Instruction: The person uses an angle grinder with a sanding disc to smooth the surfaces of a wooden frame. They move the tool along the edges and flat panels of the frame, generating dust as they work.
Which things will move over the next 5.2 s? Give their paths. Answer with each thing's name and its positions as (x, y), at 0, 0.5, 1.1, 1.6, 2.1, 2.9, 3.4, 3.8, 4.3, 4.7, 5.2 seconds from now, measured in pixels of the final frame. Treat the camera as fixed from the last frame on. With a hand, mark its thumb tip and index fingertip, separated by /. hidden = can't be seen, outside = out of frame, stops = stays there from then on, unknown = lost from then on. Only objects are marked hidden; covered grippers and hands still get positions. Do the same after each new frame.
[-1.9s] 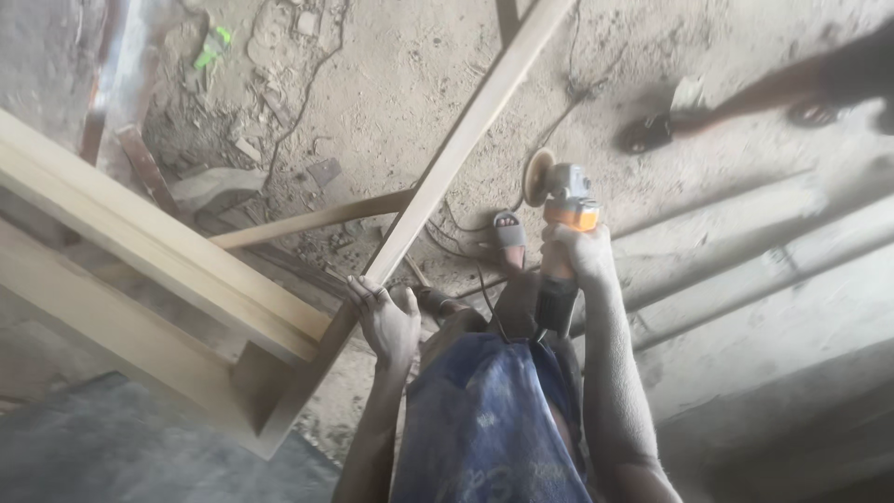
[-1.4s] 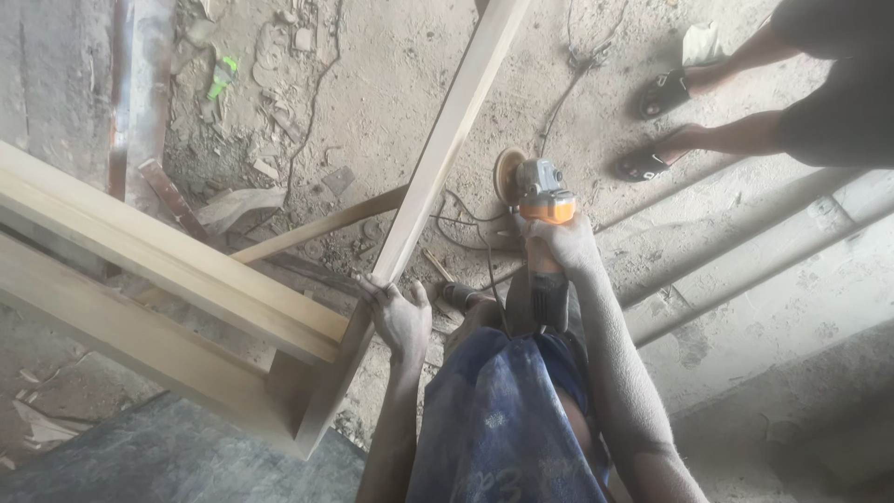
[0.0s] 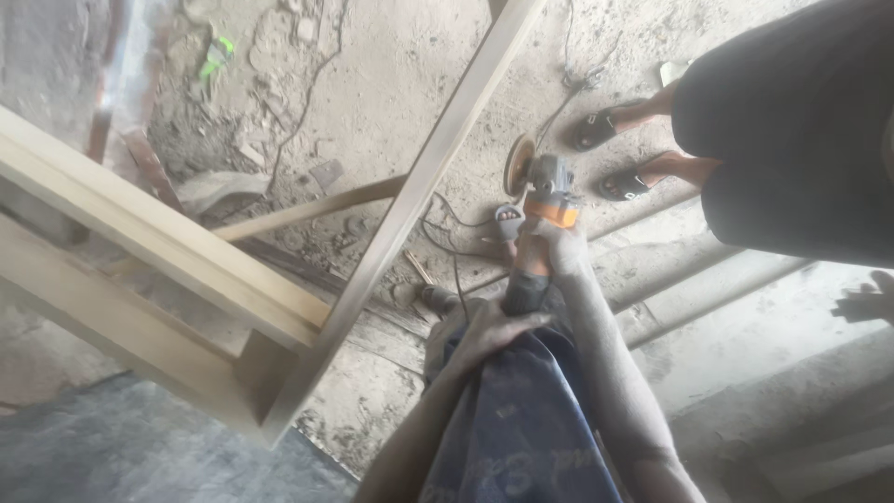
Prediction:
orange and grey angle grinder: (545, 224) (542, 225) (538, 247) (543, 245) (549, 243) (552, 241) (558, 243) stops
left hand: (548, 324)/(536, 308) (543, 322)/(535, 310) (544, 334)/(535, 315) (532, 339)/(517, 311) (535, 329)/(516, 305) (542, 335)/(523, 307) (545, 336)/(525, 301) (545, 334)/(526, 303) (545, 333)/(524, 306) (545, 334)/(524, 303) (545, 343)/(526, 309)
right hand: (534, 224)/(532, 207) (530, 230)/(527, 220) (528, 249)/(523, 227) (546, 245)/(535, 226) (547, 234)/(531, 219) (555, 231)/(537, 222) (562, 232)/(544, 219) stops

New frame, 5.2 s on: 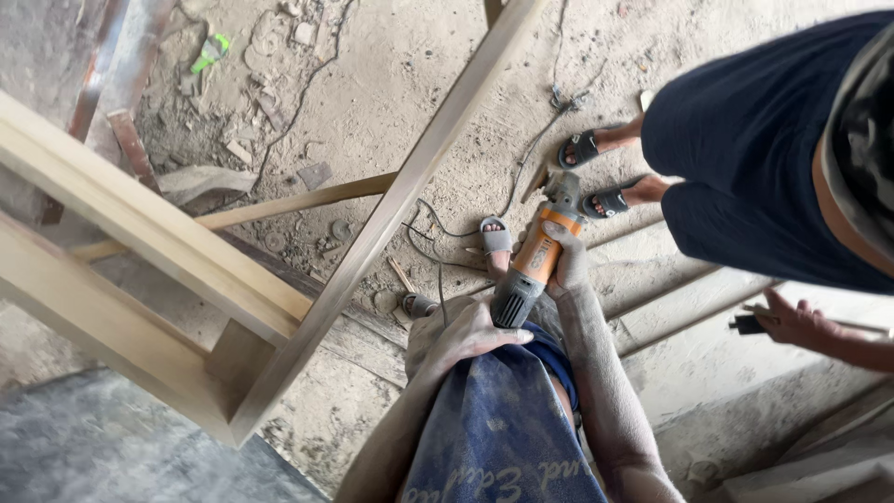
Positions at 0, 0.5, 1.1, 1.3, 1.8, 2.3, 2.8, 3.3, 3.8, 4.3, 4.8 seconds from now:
orange and grey angle grinder: (546, 243) (544, 249) (440, 304) (379, 330) (187, 349) (112, 326) (132, 433) (182, 434) (130, 361) (138, 320) (170, 330)
black power cord: (441, 293) (441, 293) (382, 326) (364, 349) (367, 368) (309, 433) outside (147, 417) (160, 374) (140, 367) (182, 365)
left hand: (526, 341)/(508, 309) (499, 341)/(504, 307) (412, 397)/(421, 355) (380, 420)/(388, 379) (308, 452)/(314, 416) outside outside outside (18, 330)/(15, 306) (15, 319)/(30, 298) (53, 326)/(71, 300)
right hand: (549, 228)/(533, 223) (556, 239)/(529, 225) (437, 303)/(425, 280) (363, 335)/(358, 309) (175, 345)/(174, 332) (90, 324)/(101, 306) (111, 428)/(136, 401) (164, 425)/(189, 412) (106, 356)/(138, 355) (118, 315)/(148, 315) (147, 334)/(176, 333)

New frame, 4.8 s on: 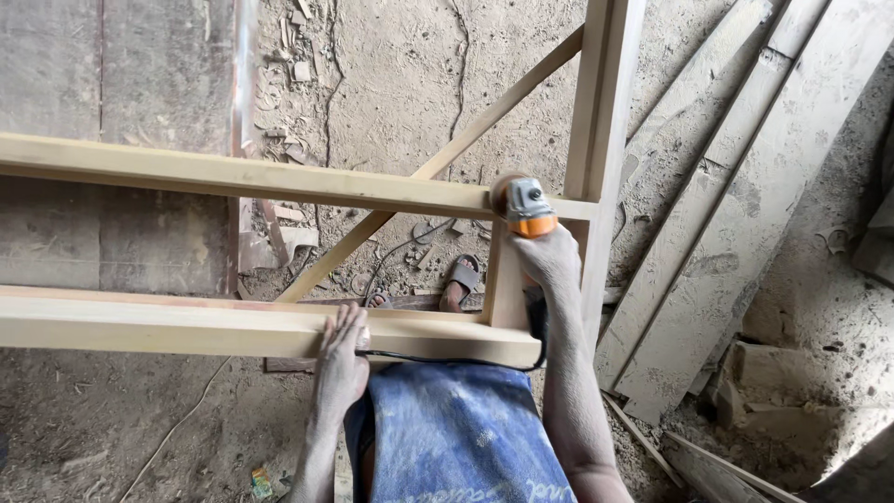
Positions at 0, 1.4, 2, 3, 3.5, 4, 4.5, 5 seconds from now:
orange and grey angle grinder: (528, 224) (346, 211) (470, 229) (493, 223) (606, 250) (491, 226) (373, 287) (388, 388)
black power cord: (447, 362) (299, 360) (392, 365) (412, 367) (479, 367) (415, 368) (345, 378) (343, 413)
left hand: (351, 351)/(359, 308) (262, 320)/(274, 317) (324, 343)/(341, 327) (375, 342)/(381, 333) (406, 356)/(414, 352) (375, 405)/(384, 391) (277, 404)/(288, 396) (324, 411)/(314, 404)
right hand: (511, 239)/(524, 233) (324, 233)/(353, 229) (448, 246)/(473, 244) (470, 238)/(496, 238) (583, 258)/(604, 259) (468, 248)/(492, 240) (353, 311)/(379, 291) (367, 414)/(398, 390)

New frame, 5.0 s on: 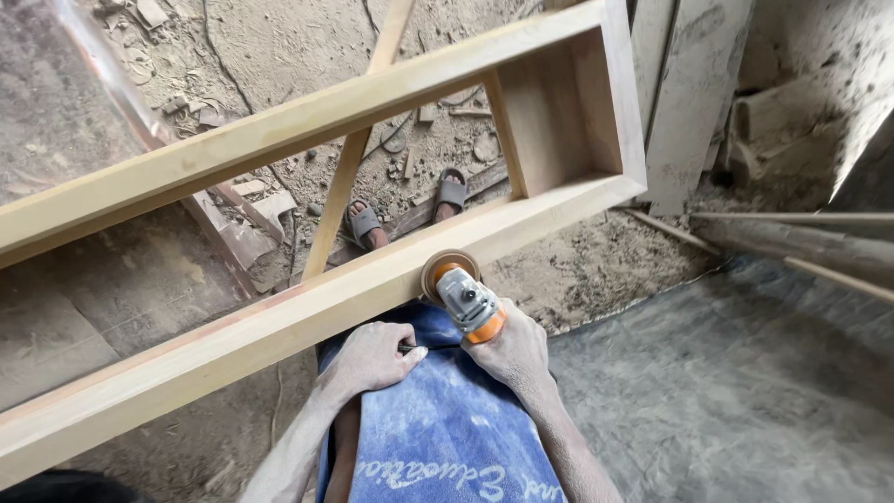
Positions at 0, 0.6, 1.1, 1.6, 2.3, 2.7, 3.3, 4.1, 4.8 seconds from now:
orange and grey angle grinder: (472, 307) (555, 255) (641, 226) (603, 234) (638, 218) (679, 202) (753, 125) (673, 166) (675, 41)
black power cord: (440, 349) (544, 318) (610, 301) (591, 300) (627, 292) (646, 289) (714, 246) (740, 199) (764, 129)
left hand: (423, 357)/(408, 354) (518, 320)/(493, 325) (571, 288)/(544, 299) (581, 286)/(553, 297) (599, 275)/(573, 284) (611, 267)/(586, 276) (661, 260)/(638, 263) (716, 224)/(701, 232) (736, 186)/(723, 200)
right hand: (467, 340)/(482, 304) (546, 280)/(569, 265) (631, 248)/(646, 238) (604, 260)/(617, 250) (629, 247)/(644, 238) (669, 228)/(679, 218) (740, 150)/(743, 125) (698, 190)/(688, 144) (697, 69)/(690, 35)

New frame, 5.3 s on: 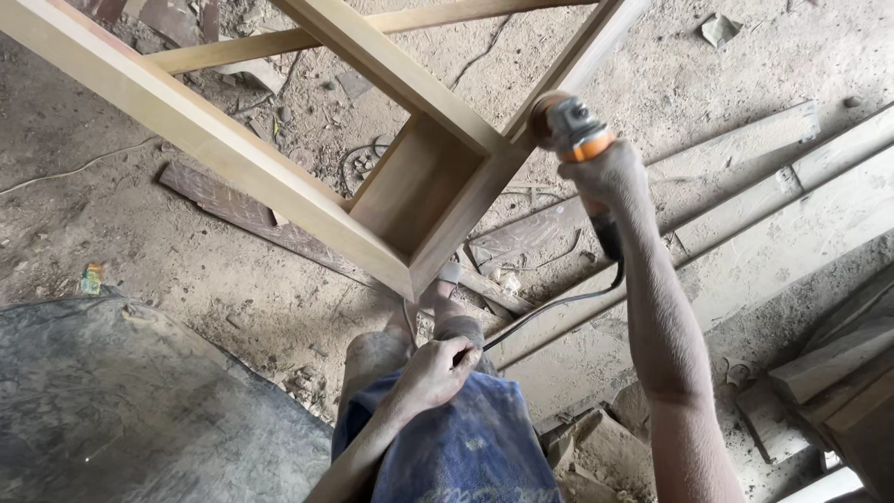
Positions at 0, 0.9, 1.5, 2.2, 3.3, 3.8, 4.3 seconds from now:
orange and grey angle grinder: (583, 142) (501, 218) (593, 119) (503, 240) (473, 253) (445, 289) (524, 207)
black power cord: (545, 306) (509, 338) (545, 303) (496, 360) (488, 362) (470, 371) (514, 351)
left hand: (476, 352)/(471, 357) (448, 345)/(443, 353) (467, 351)/(464, 349) (440, 355)/(431, 368) (430, 351)/(421, 365) (431, 353)/(424, 362) (450, 358)/(441, 361)
right hand: (572, 174)/(591, 162) (498, 249)/(517, 232) (577, 151)/(593, 140) (497, 271)/(509, 258) (471, 281)/(488, 270) (445, 318)/(470, 295) (515, 239)/(534, 229)

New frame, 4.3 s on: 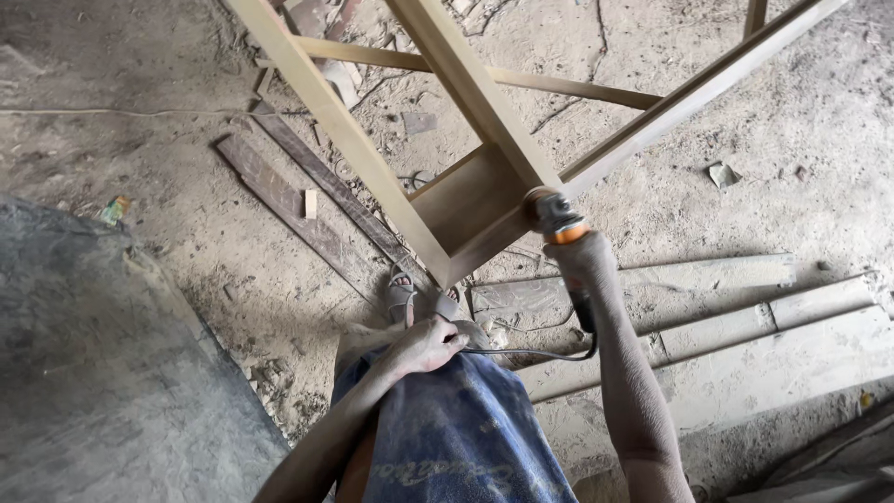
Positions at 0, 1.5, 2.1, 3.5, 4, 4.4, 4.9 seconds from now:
orange and grey angle grinder: (563, 231) (368, 194) (334, 119) (332, 171) (372, 214) (253, 54) (274, 86)
black power cord: (524, 352) (293, 298) (229, 198) (181, 166) (197, 187) (163, 110) (157, 112)
left hand: (466, 341)/(453, 347) (253, 267)/(252, 269) (177, 152)/(177, 163) (171, 106)/(170, 111) (161, 121)/(165, 125) (158, 61)/(162, 67) (159, 48)/(148, 50)
right hand: (549, 255)/(565, 253) (343, 207)/(370, 215) (307, 126)/(338, 131) (306, 162)/(326, 185) (349, 197)/(368, 223) (218, 44)/(245, 66) (241, 74)/(266, 99)

